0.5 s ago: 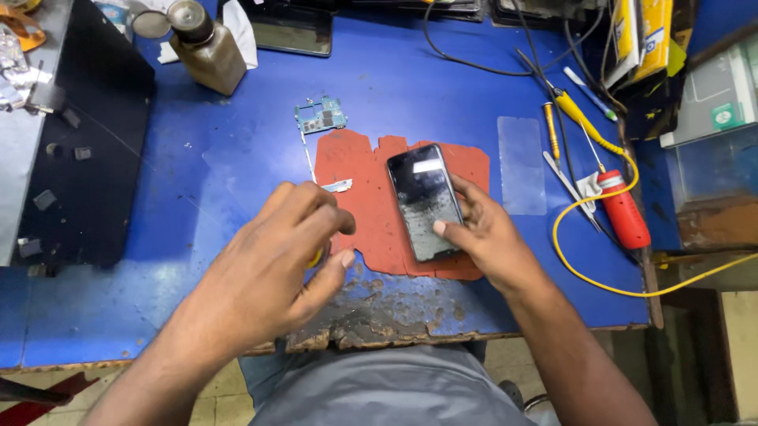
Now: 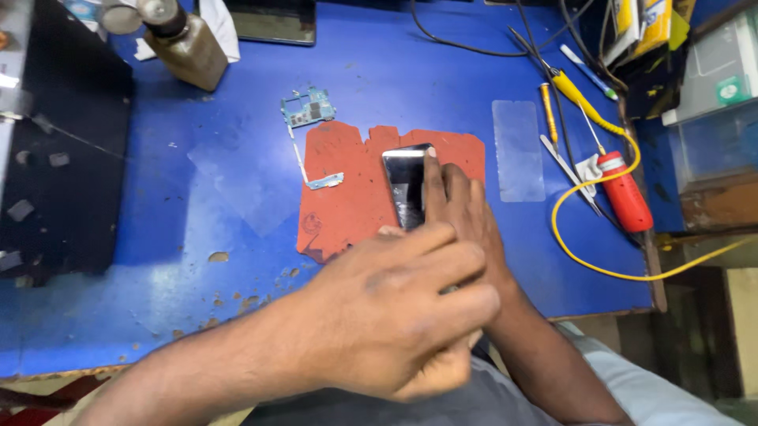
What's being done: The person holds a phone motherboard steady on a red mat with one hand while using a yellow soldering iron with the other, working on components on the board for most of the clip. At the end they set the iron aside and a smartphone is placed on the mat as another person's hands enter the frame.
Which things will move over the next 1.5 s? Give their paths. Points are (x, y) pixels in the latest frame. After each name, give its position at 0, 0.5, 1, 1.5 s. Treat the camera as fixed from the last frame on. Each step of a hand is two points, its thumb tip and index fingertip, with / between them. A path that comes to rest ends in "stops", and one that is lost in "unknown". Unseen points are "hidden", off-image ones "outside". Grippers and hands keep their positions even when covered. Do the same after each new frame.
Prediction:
black smartphone: (413, 189) (403, 196) (405, 204) (405, 204)
left hand: (451, 341)/(447, 317) (363, 295)/(370, 273) (535, 302)/(555, 279) (396, 135)/(375, 112)
right hand: (396, 236)/(439, 157) (407, 225)/(408, 139) (419, 171)/(389, 114) (437, 228)/(366, 222)

